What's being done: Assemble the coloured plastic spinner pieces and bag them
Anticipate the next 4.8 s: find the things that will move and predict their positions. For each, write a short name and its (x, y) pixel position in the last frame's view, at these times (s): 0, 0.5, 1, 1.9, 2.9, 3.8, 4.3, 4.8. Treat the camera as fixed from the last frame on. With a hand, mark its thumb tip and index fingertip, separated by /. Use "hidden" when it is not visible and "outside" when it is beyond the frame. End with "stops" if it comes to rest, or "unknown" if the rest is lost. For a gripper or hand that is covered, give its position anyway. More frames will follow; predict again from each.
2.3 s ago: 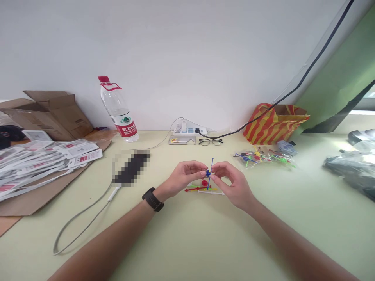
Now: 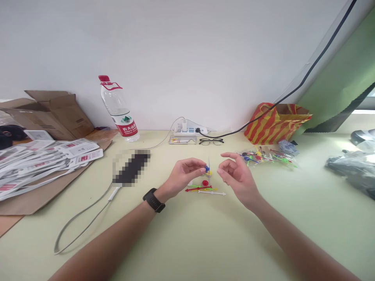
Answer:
blue plastic spinner: (207, 169) (211, 173) (207, 169) (221, 169) (227, 173) stops
red plastic disc: (205, 183) (205, 183) (205, 183) (205, 183) (203, 180) (194, 169) hidden hidden
left hand: (207, 172)/(207, 167) (209, 175)/(210, 172) (206, 172)/(207, 167) (202, 182)/(203, 180) (202, 184)/(206, 182) (196, 172)/(196, 170) (201, 185)/(197, 185) (199, 184)/(199, 184)
right hand: (220, 170)/(222, 157) (219, 173)/(220, 161) (230, 165)/(227, 171) (225, 174)/(220, 160) (214, 191)/(211, 187) (213, 190)/(205, 187) (216, 188)/(205, 182) (220, 189)/(207, 182)

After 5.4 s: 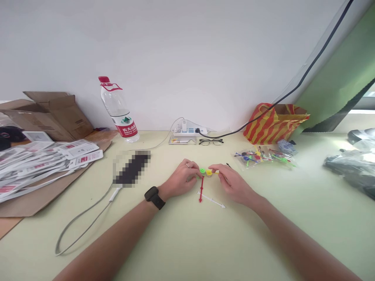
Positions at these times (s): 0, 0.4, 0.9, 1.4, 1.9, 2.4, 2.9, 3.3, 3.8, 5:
yellow plastic disc: (209, 173) (210, 173) (211, 178) (212, 179) (212, 179) (211, 179) (212, 178) (216, 178) hidden (215, 182)
yellow plastic arrow: (217, 173) (218, 175) (218, 177) (218, 177) (218, 177) (218, 179) (218, 180) (218, 181) (218, 185) (219, 186)
left hand: (193, 178)/(204, 179) (191, 175)/(205, 175) (195, 175)/(204, 176) (198, 178)/(200, 178) (190, 178)/(191, 179) (192, 177)/(194, 178) (197, 181)/(198, 180) (198, 186)/(201, 188) (196, 188)/(200, 190) (200, 190)/(199, 191)
right hand: (222, 178)/(209, 171) (224, 177)/(210, 165) (218, 179)/(208, 167) (219, 179)/(207, 168) (218, 179)/(207, 168) (218, 179)/(207, 168) (216, 179)/(207, 167) (210, 197)/(205, 170) (214, 199)/(205, 172) (217, 201)/(203, 170)

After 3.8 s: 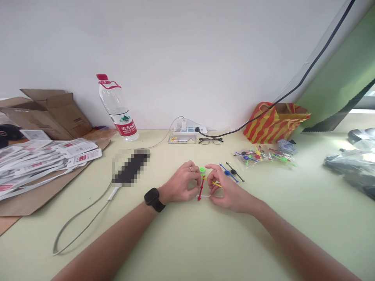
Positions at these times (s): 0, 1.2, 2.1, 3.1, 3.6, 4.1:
yellow plastic arrow: (217, 185) (219, 186) (223, 176) stops
left hand: (196, 187)/(199, 189) (200, 189)/(199, 190) (196, 179)/(200, 180) (192, 179)/(200, 178) stops
right hand: (214, 198)/(204, 171) (217, 200)/(203, 170) (214, 180)/(211, 163) stops

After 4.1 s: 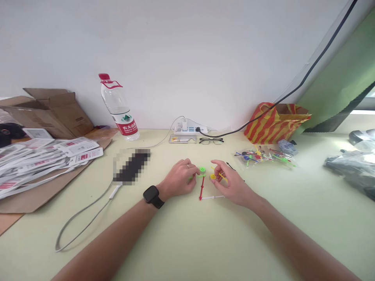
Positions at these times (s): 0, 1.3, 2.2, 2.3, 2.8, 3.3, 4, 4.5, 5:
yellow plastic disc: (213, 177) (213, 177) (211, 173) (210, 171) (207, 169) (211, 173) (208, 172) (207, 172) (207, 167)
yellow plastic arrow: (223, 176) (220, 180) (221, 175) (225, 175) (233, 166) (217, 168) (209, 173) (206, 174) (208, 168)
left hand: (192, 178)/(200, 176) (194, 174)/(201, 175) (215, 181)/(217, 172) (214, 179)/(212, 171) (210, 175)/(209, 167) (214, 179)/(215, 171) (212, 176)/(212, 173) (206, 170)/(210, 169) (206, 169)/(208, 165)
right hand: (215, 181)/(211, 165) (216, 179)/(208, 166) (217, 176)/(214, 165) (220, 174)/(217, 163) (232, 164)/(228, 158) (223, 170)/(222, 159) (216, 173)/(213, 168) (217, 170)/(215, 167) (222, 170)/(225, 152)

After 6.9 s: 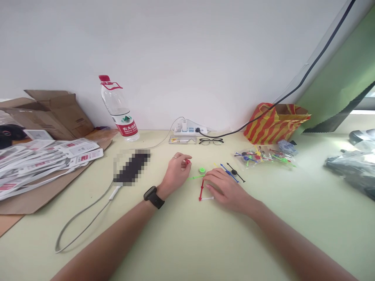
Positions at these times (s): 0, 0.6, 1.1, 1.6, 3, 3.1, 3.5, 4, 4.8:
green plastic arrow: (199, 177) (197, 178) (205, 176) (211, 172) (204, 167) (202, 170) (204, 173) (206, 175) (206, 169)
red plastic disc: (187, 162) (189, 167) (192, 174) hidden hidden hidden (199, 160) stops
left hand: (190, 163)/(193, 160) (197, 179)/(194, 178) (203, 177)/(199, 180) (191, 163)/(198, 163) (205, 173)/(202, 166) (208, 174)/(207, 166) (210, 175)/(209, 171) (206, 172)/(208, 175) (206, 172)/(205, 168)
right hand: (210, 186)/(202, 185) (211, 182)/(204, 182) (212, 182)/(205, 178) (220, 176)/(218, 178) (220, 171)/(212, 169) (217, 173)/(210, 171) (218, 174)/(212, 169) (217, 172)/(211, 172) (225, 167)/(217, 163)

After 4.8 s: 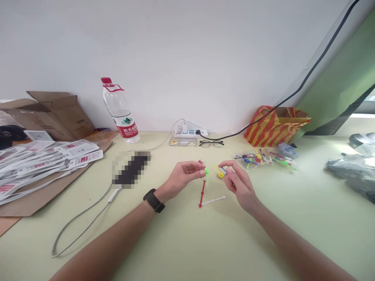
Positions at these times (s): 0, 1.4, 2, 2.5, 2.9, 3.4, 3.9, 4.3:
green plastic disc: (206, 171) (219, 175) stops
green plastic arrow: (207, 172) (219, 177) stops
white plastic disc: hidden hidden hidden hidden (188, 166) (193, 169) (194, 183) hidden
left hand: (206, 174)/(206, 170) (196, 173)/(194, 159) (199, 178)/(204, 166) (187, 174)/(196, 172) (188, 170)/(194, 170) (199, 173)/(204, 170) (206, 185)/(209, 186) (202, 179)/(196, 183)
right hand: (226, 170)/(218, 165) (221, 179)/(216, 165) (211, 191)/(201, 189) (210, 193)/(200, 195) (217, 204)/(205, 202) (221, 202)/(208, 197) (217, 203)/(206, 202) (220, 200)/(209, 197)

